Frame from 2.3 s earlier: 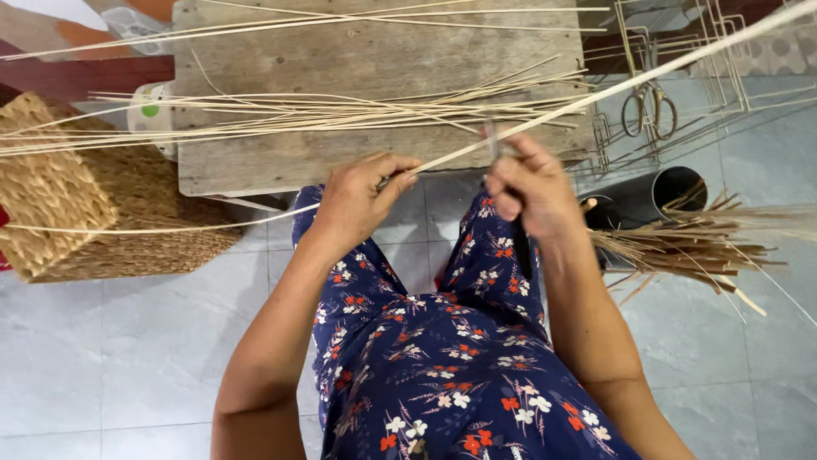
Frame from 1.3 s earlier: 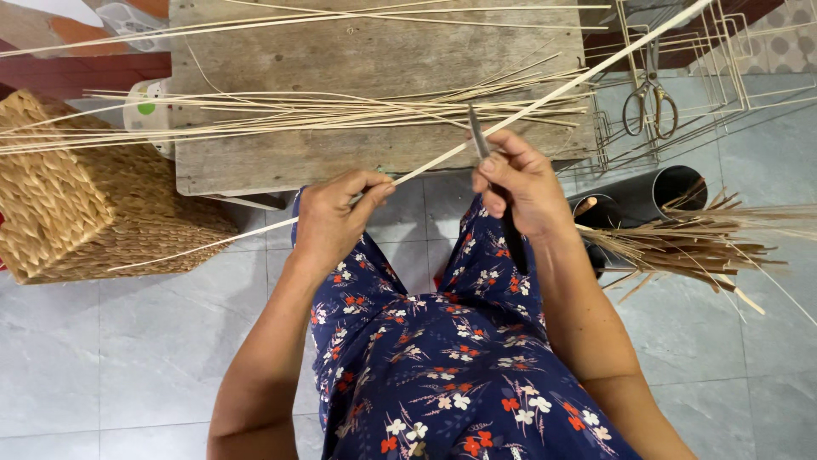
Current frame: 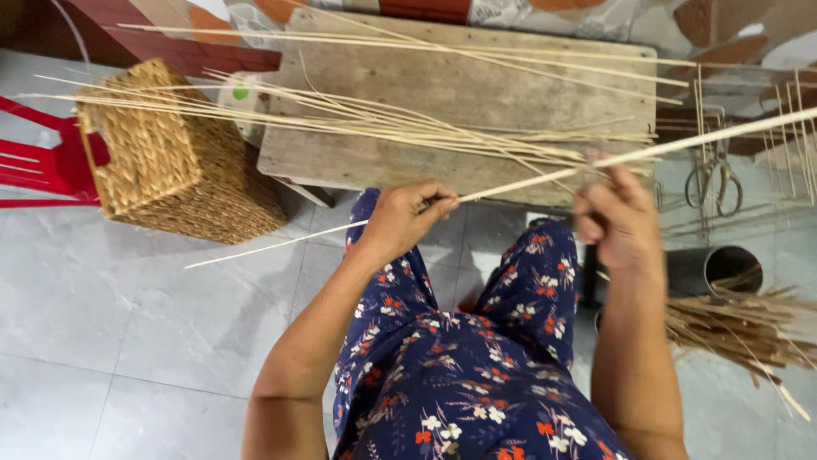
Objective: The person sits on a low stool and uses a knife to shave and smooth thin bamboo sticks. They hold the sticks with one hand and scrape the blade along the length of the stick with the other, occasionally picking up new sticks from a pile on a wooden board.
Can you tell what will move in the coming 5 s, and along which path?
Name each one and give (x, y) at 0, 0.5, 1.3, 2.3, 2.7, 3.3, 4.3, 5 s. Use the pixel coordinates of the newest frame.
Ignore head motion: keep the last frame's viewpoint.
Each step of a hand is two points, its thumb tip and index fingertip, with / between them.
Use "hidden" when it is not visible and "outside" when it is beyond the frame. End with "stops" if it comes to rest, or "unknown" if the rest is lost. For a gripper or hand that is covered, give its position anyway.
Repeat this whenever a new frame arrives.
black-handled knife: (592, 224) (516, 235) (590, 212) (467, 304) (496, 279) (566, 231) (510, 241) (545, 225)
long thin bamboo strip: (536, 180) (520, 171) (497, 187) (308, 49) (439, 11) (525, 172) (485, 193) (477, 198)
left hand: (453, 205)/(453, 199) (439, 202)/(442, 194) (397, 218)/(402, 209) (273, 27)/(270, 1) (391, 14)/outside (480, 199)/(486, 188) (459, 205)/(461, 200) (435, 212)/(437, 204)
right hand: (587, 190)/(587, 158) (501, 203)/(494, 180) (591, 174)/(588, 153) (448, 295)/(420, 280) (475, 246)/(464, 183) (578, 193)/(570, 156) (497, 213)/(488, 190) (535, 191)/(527, 175)

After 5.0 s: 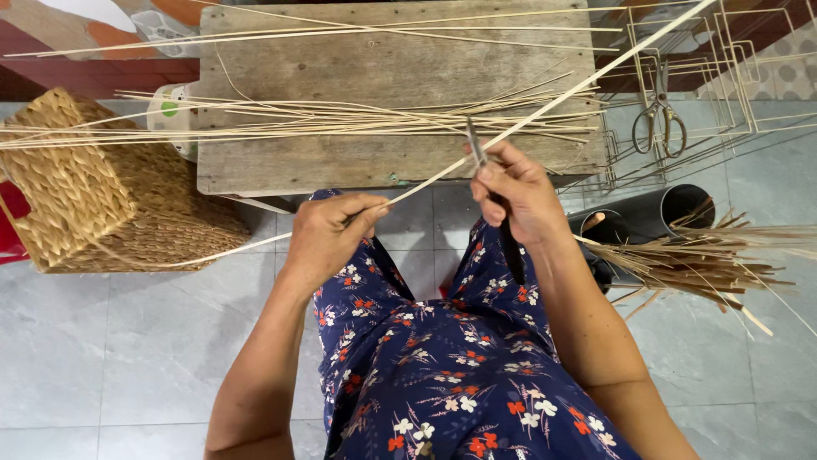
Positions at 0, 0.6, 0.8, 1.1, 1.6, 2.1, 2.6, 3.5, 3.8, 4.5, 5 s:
black-handled knife: (497, 201) (491, 202) (466, 233) (471, 216) (485, 207) (495, 199) (530, 177) (575, 169) (606, 176) (515, 122) (565, 18)
long thin bamboo strip: (424, 185) (415, 184) (431, 179) (406, 189) (397, 191) (396, 186) (386, 196) (307, 221) (261, 235) (391, 103) outside
left hand: (383, 208)/(384, 198) (380, 205)/(381, 196) (390, 201)/(390, 192) (384, 204)/(385, 195) (370, 208)/(371, 198) (351, 210)/(352, 201) (350, 225)/(353, 199) (289, 232)/(301, 215) (244, 244)/(254, 224) (393, 105)/(401, 95) (430, 0)/outside
right hand: (481, 168)/(470, 153) (471, 171)/(461, 156) (447, 198)/(434, 174) (456, 184)/(447, 166) (464, 177)/(453, 159) (485, 162)/(475, 147) (519, 139)/(510, 119) (575, 131)/(565, 110) (616, 126)/(609, 107) (501, 103)/(486, 61) outside

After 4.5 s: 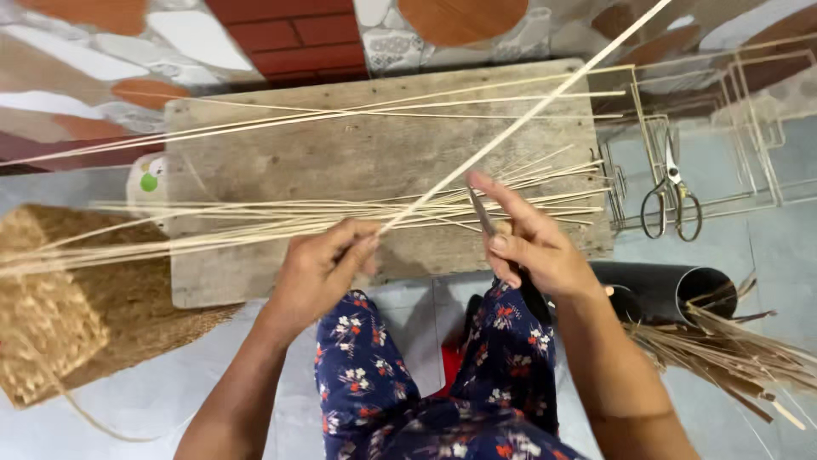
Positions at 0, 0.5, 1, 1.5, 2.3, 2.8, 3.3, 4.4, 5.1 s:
black-handled knife: (511, 256) (565, 166) outside hidden hidden hidden hidden hidden hidden
long thin bamboo strip: (370, 236) (441, 132) (798, 76) hidden hidden hidden hidden hidden hidden
left hand: (372, 239)/(381, 224) (403, 158)/(419, 122) (596, 141)/(652, 86) (540, 190)/(631, 175) outside unknown
right hand: (494, 236)/(476, 181) (534, 131)/(516, 95) outside unknown

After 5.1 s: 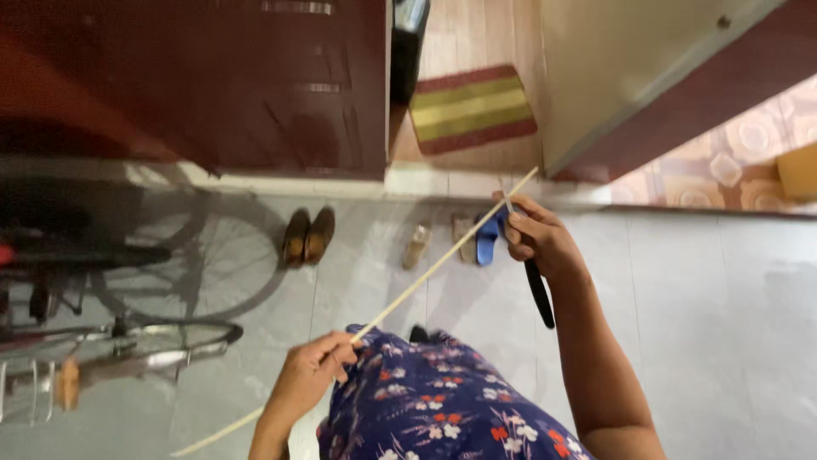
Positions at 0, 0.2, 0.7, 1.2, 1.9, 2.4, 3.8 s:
black-handled knife: (530, 263) (548, 201) (562, 116) outside outside outside outside
long thin bamboo strip: (364, 331) (387, 278) (440, 146) (496, 9) outside outside outside
left hand: (349, 347)/(359, 342) (369, 294)/(378, 291) (425, 157)/(434, 158) (487, 19)/(489, 21) outside outside outside
right hand: (514, 219)/(498, 200) (537, 160)/(523, 145) (568, 71)/(557, 57) outside outside outside outside

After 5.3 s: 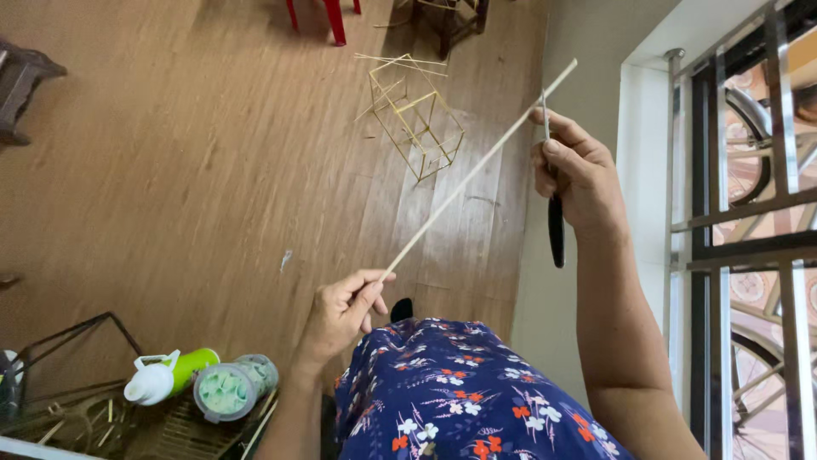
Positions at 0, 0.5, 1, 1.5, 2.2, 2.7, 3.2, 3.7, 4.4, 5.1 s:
black-handled knife: (553, 181) (464, 168) (380, 192) outside outside outside outside outside outside outside
long thin bamboo strip: (387, 273) (417, 153) (339, 317) outside outside outside outside outside outside outside
left hand: (378, 288)/(392, 279) (406, 196)/(409, 195) (355, 385)/(348, 377) outside outside outside outside outside outside outside
right hand: (545, 152)/(532, 124) (435, 162)/(408, 148) (340, 185)/(306, 183) outside outside outside outside outside outside outside

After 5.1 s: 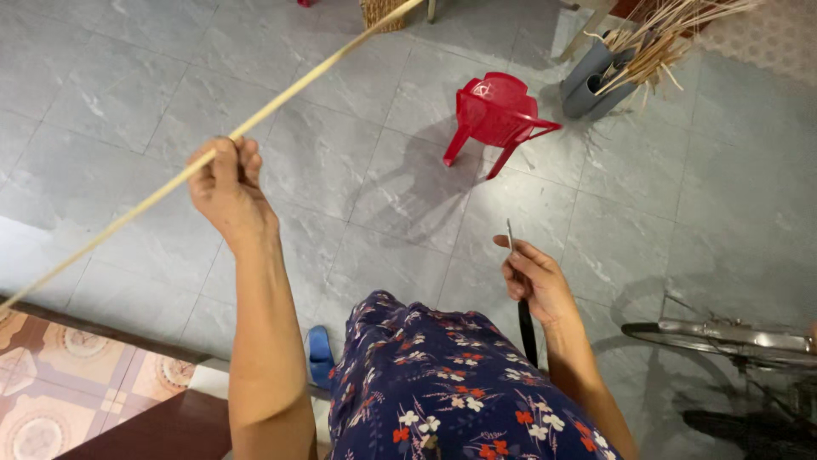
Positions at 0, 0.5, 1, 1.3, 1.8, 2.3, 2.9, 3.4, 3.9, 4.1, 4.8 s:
black-handled knife: (521, 296) (428, 96) outside outside outside outside outside outside outside outside outside
long thin bamboo strip: (223, 144) (375, 54) outside outside outside outside outside outside outside outside outside
left hand: (223, 142)/(226, 145) (338, 75)/(354, 74) outside outside outside outside outside outside outside outside outside
right hand: (513, 256)/(497, 242) (414, 56)/(412, 38) outside outside outside outside outside outside outside outside outside

